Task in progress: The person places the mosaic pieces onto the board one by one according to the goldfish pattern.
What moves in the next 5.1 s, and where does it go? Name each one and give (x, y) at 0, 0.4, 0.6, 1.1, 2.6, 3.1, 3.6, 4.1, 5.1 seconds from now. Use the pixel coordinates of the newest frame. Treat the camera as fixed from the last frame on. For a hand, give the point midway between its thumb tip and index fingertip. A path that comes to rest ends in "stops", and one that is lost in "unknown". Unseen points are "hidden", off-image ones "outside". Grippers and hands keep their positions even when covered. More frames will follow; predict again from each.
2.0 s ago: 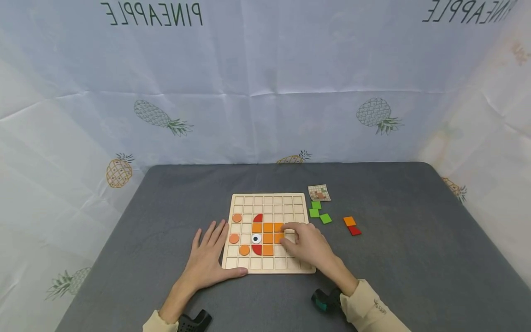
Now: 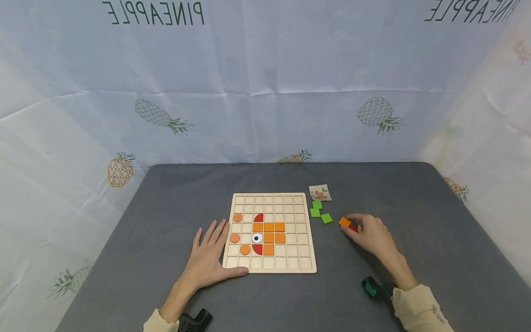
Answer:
orange square tile: (345, 222) (344, 222) (343, 222) (327, 224) (288, 244) (282, 248) stops
right hand: (346, 225) (346, 226) (345, 225) (329, 227) (287, 250) (280, 254) (279, 254) (283, 250) (347, 236)

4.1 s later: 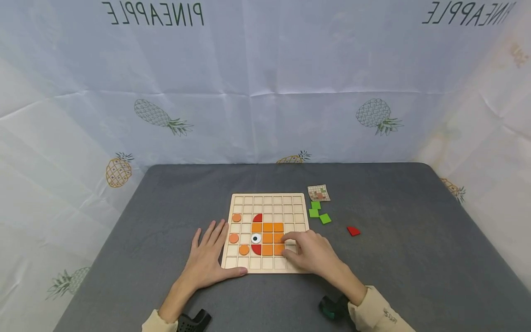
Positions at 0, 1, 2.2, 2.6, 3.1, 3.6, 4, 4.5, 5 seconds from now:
red quarter-circle tile: (353, 231) (353, 231) (345, 248) (341, 246) (340, 244) (335, 242) (326, 242) (308, 244) (293, 248)
right hand: (282, 250) (345, 236) (349, 262) (344, 257) (338, 249) (334, 246) (325, 247) (306, 249) (290, 255)

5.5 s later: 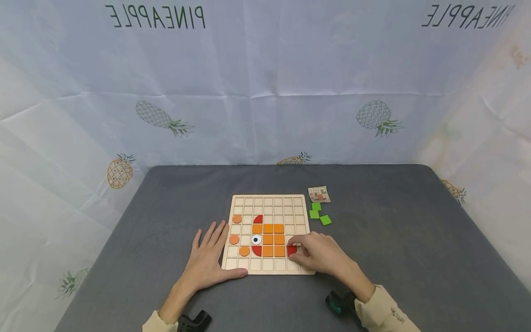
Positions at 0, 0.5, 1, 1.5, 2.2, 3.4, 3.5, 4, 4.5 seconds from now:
right hand: (288, 257) (288, 257) (288, 256) (287, 255) (301, 237) (329, 223) (329, 223) (330, 221) (320, 217)

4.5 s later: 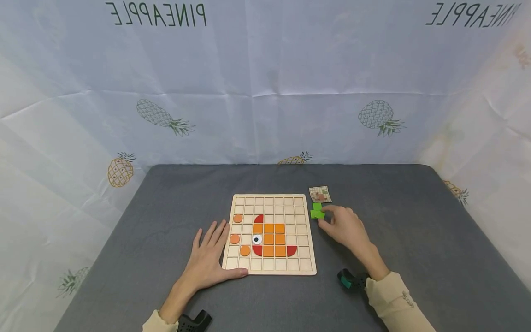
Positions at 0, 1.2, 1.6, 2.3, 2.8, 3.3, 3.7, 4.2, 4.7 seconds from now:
green square tile: (320, 215) (291, 219) stops
right hand: (321, 218) (291, 221) (291, 222) (290, 222) (301, 215) (311, 216) stops

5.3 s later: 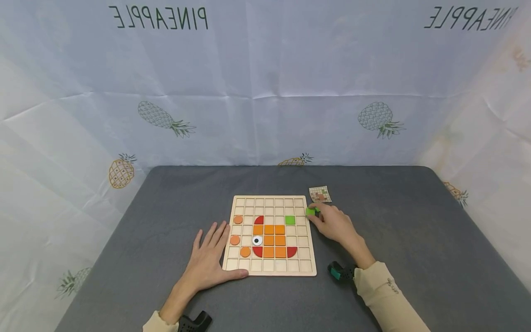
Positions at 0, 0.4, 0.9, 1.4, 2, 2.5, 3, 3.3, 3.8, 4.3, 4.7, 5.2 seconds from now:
green square tile: (310, 212) (298, 210) (291, 210) stops
green square tile: (318, 206) (318, 206) (318, 206) (318, 206) (318, 206) (318, 206) (318, 206) (319, 206) (320, 209) (320, 209) (319, 211) (308, 216)
right hand: (308, 214) (294, 212) (288, 213) (286, 213) (289, 211) (293, 208) (310, 205) (315, 206) (319, 210) (320, 211) (318, 213) (307, 219)

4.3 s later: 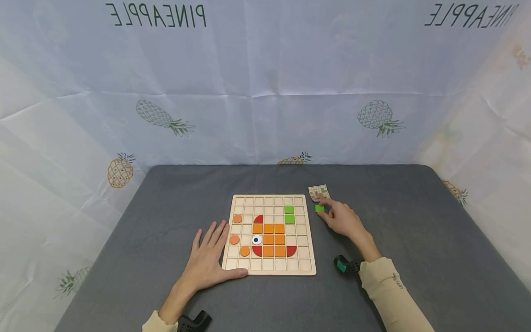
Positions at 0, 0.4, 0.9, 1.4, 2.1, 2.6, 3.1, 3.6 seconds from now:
green square tile: (319, 208) (318, 210) (307, 215) (304, 220) (303, 220) (300, 219) (301, 219) hidden
right hand: (320, 210) (318, 212) (306, 218) (302, 224) stops

